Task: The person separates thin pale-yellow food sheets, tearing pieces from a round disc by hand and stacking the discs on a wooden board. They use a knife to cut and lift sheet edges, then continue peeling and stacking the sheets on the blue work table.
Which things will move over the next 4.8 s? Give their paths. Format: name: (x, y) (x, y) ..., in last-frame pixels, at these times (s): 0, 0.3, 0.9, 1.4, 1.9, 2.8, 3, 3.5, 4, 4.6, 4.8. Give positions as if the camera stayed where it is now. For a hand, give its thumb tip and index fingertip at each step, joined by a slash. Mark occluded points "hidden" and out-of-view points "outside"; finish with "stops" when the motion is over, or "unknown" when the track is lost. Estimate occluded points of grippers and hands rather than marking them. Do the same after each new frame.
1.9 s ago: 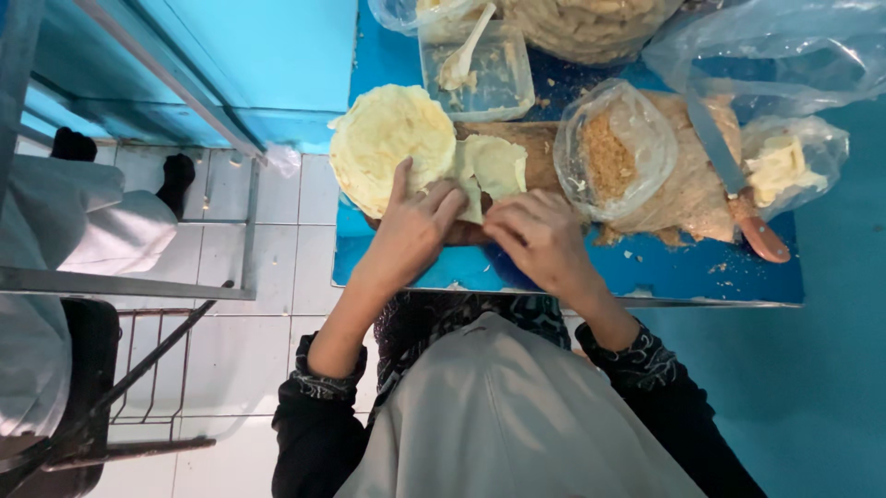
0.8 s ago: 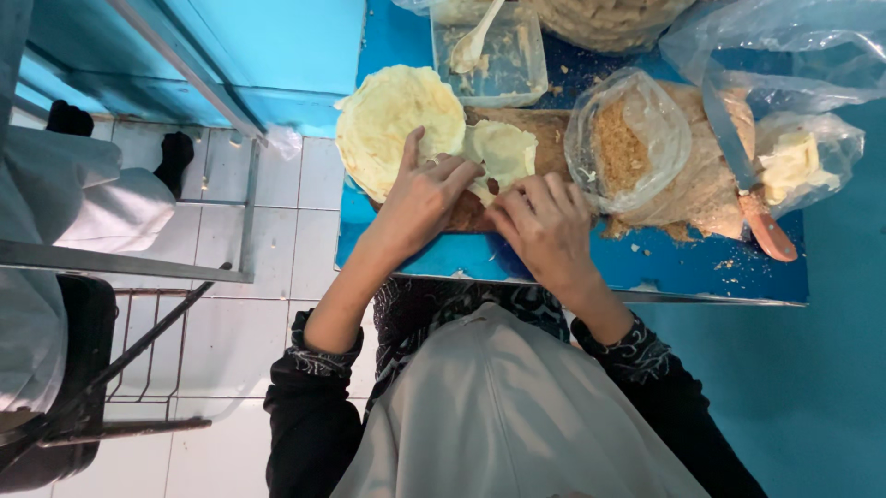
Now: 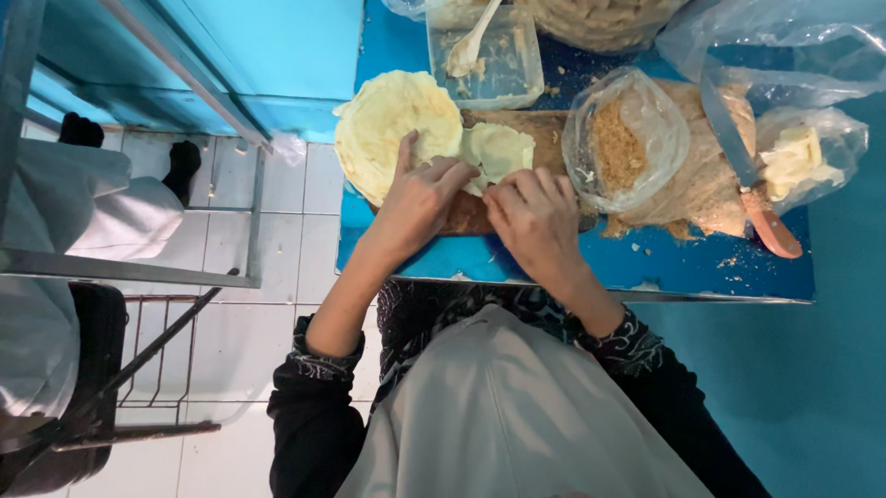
stack of round pale-yellow sheets: (396, 133) (396, 133) (396, 133) (396, 133) (396, 133) (396, 133) (396, 133) (392, 138) (400, 126) (421, 123) (425, 130)
torn pale-yellow sheet with a hole: (496, 156) (495, 155) (497, 159) (495, 170) (493, 165) (499, 167) (492, 192) stops
left hand: (454, 190)/(472, 173) (459, 192)/(475, 171) (455, 198)/(469, 188) (466, 237)/(471, 217) (487, 224)/(486, 207) (504, 218)/(502, 188) (456, 209)/(460, 183) (377, 169)/(327, 142) (381, 148)/(329, 92) (476, 172)/(430, 123) (384, 180)/(301, 151)
right hand: (486, 200)/(493, 194) (496, 195)/(500, 188) (497, 205)/(498, 199) (530, 206)/(528, 190) (513, 193)/(528, 172) (534, 182)/(544, 171) (504, 178)/(504, 148) (400, 113)/(406, 108) (419, 49)/(414, 58) (457, 86)/(443, 59) (468, 96)/(459, 68)

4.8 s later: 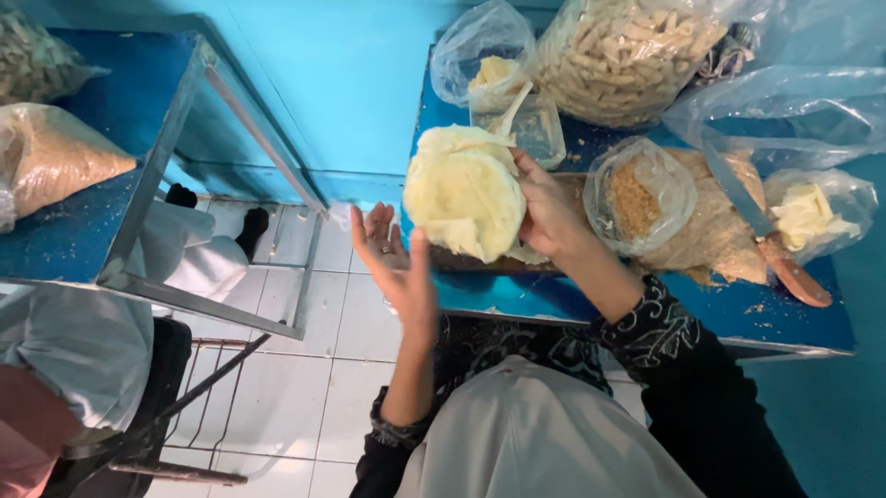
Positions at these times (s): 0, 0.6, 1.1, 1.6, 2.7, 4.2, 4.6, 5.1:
stack of round pale-yellow sheets: (464, 194) (458, 244) (408, 234) (415, 226) (434, 209) stops
thin round pale-yellow sheet: hidden hidden (652, 186) (635, 214) (509, 305) (522, 267) (510, 249) (507, 254)
left hand: (427, 231)/(360, 206) (384, 239)/(437, 220) (390, 244)/(374, 214) (404, 231)/(368, 197) (437, 259)/(505, 261) (495, 243)/(499, 241) (474, 229)/(486, 235) (452, 227)/(479, 223)
right hand: (502, 166)/(494, 145) (477, 260)/(459, 246) (671, 198)/(670, 162) (670, 223)/(662, 193) (497, 283)/(495, 255) (554, 225)/(557, 230) (547, 221)/(535, 204) (536, 203)/(531, 197)

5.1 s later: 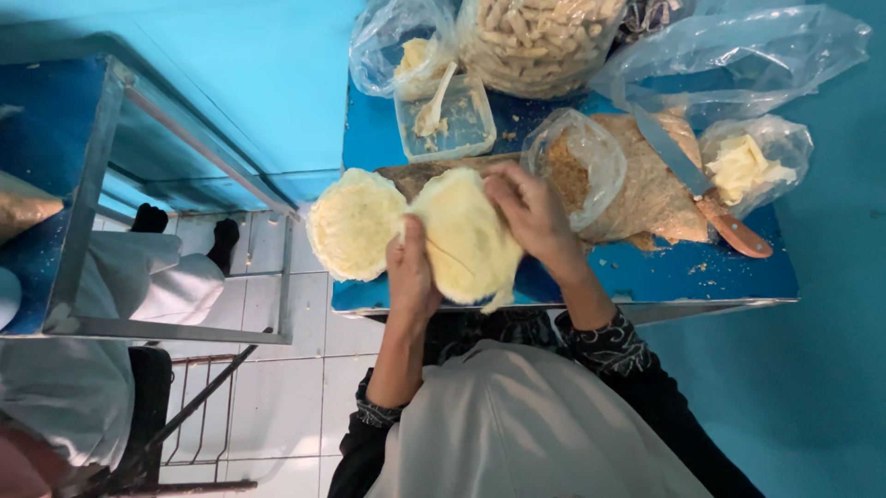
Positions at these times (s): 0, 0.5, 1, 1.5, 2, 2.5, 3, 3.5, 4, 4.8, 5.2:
thin round pale-yellow sheet: (467, 238) (381, 248) (396, 262) (440, 241) (458, 246) (472, 266) (453, 237) (456, 240) (466, 251) (466, 265) (450, 271)
small pale-yellow sheet scrap: (500, 299) (490, 291) (594, 236) (729, 164) hidden hidden hidden hidden hidden hidden hidden
left hand: (407, 219)/(436, 209) (311, 246)/(343, 217) (361, 252)/(353, 226) (386, 242)/(415, 210) (407, 287)/(449, 252) (455, 257)/(450, 254) (453, 259)/(448, 255) (459, 267)/(461, 265) (451, 265)/(455, 268) (448, 271)/(437, 267) (416, 273)/(423, 262)
right hand: (487, 183)/(484, 177) (497, 286)/(495, 288) (746, 154)/(756, 135) (711, 166)/(718, 152) (477, 246)/(475, 228) (508, 249)/(500, 254) (470, 280)/(473, 265) (478, 266)/(480, 267) (479, 260)/(483, 255) (484, 254)/(489, 231) (470, 263)/(474, 245)

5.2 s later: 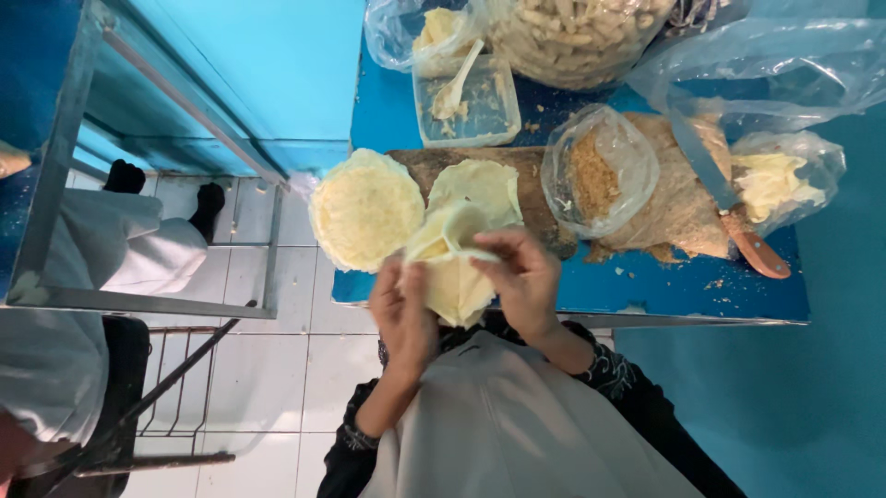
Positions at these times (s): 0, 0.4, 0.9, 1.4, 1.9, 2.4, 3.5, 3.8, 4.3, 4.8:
thin round pale-yellow sheet: (453, 263) (430, 260) (458, 259) (475, 250) (559, 243) (542, 268) (497, 183) (490, 191) (478, 184) (537, 222)
folded pale-yellow sheets: hidden hidden hidden hidden (357, 209) (408, 197) (401, 203) stops
left hand: (417, 262)/(425, 251) (444, 275)/(420, 246) (452, 275)/(439, 270) (412, 256)/(405, 246) (316, 194)/(314, 184) (453, 236)/(431, 184) (427, 231)/(430, 215) (464, 244)/(459, 222) (445, 220)/(444, 202) (479, 224)/(480, 189)
right hand: (474, 256)/(480, 237) (446, 275)/(448, 262) (480, 252)/(473, 225) (536, 209)/(518, 207) (629, 210)/(615, 201) (559, 234)/(550, 233) (510, 215)/(496, 203) (499, 251)/(480, 227) (514, 191)/(510, 189) (558, 162)/(552, 166)

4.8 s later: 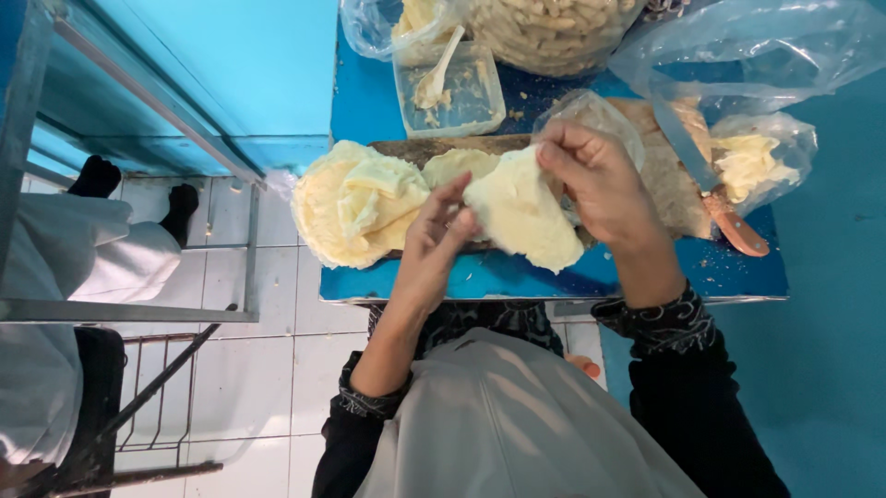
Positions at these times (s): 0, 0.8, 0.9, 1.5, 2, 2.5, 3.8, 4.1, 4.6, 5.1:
thin round pale-yellow sheet: (523, 210) (496, 229) (495, 222) (490, 215) (488, 246) (498, 254) (642, 140) (463, 186) (467, 187) (474, 195)
left hand: (466, 215)/(465, 180) (451, 246)/(484, 231) (458, 250)/(489, 238) (469, 262)/(487, 237) (462, 260)/(479, 241) (483, 272)/(488, 252) (370, 204)/(335, 171) (371, 206)/(326, 161) (449, 225)/(453, 201) (482, 233)/(464, 213)
right hand: (542, 150)/(536, 154) (505, 274)/(510, 253) (488, 267)/(503, 246) (499, 245)/(506, 234) (528, 239)/(519, 235) (542, 249)/(527, 230) (646, 139)/(661, 111) (483, 221)/(469, 209) (515, 208)/(509, 184) (515, 204)/(532, 211)

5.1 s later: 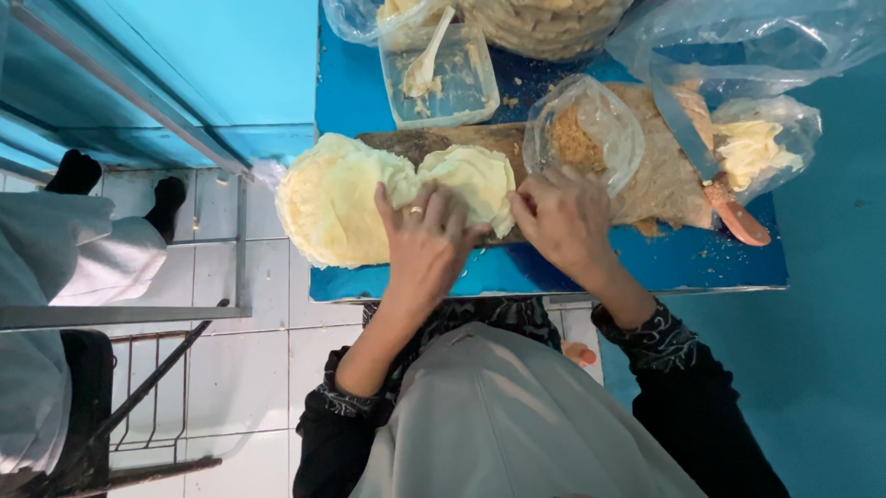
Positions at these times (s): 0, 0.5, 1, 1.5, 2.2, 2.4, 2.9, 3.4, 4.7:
left hand: (477, 224)/(458, 204) (472, 219)/(472, 199) (492, 236)/(487, 197) (482, 229)/(468, 204) (455, 220)/(445, 196) (439, 196)/(422, 193) (420, 209)/(438, 164) (436, 207)/(445, 177) (427, 179)/(437, 137)
right hand: (510, 194)/(528, 201) (512, 199)/(518, 188) (517, 197)/(500, 176) (513, 181)/(503, 170) (460, 167)/(456, 161) (465, 164)/(465, 156) (461, 160)/(453, 139) (485, 241)/(487, 225) (496, 240)/(487, 229)

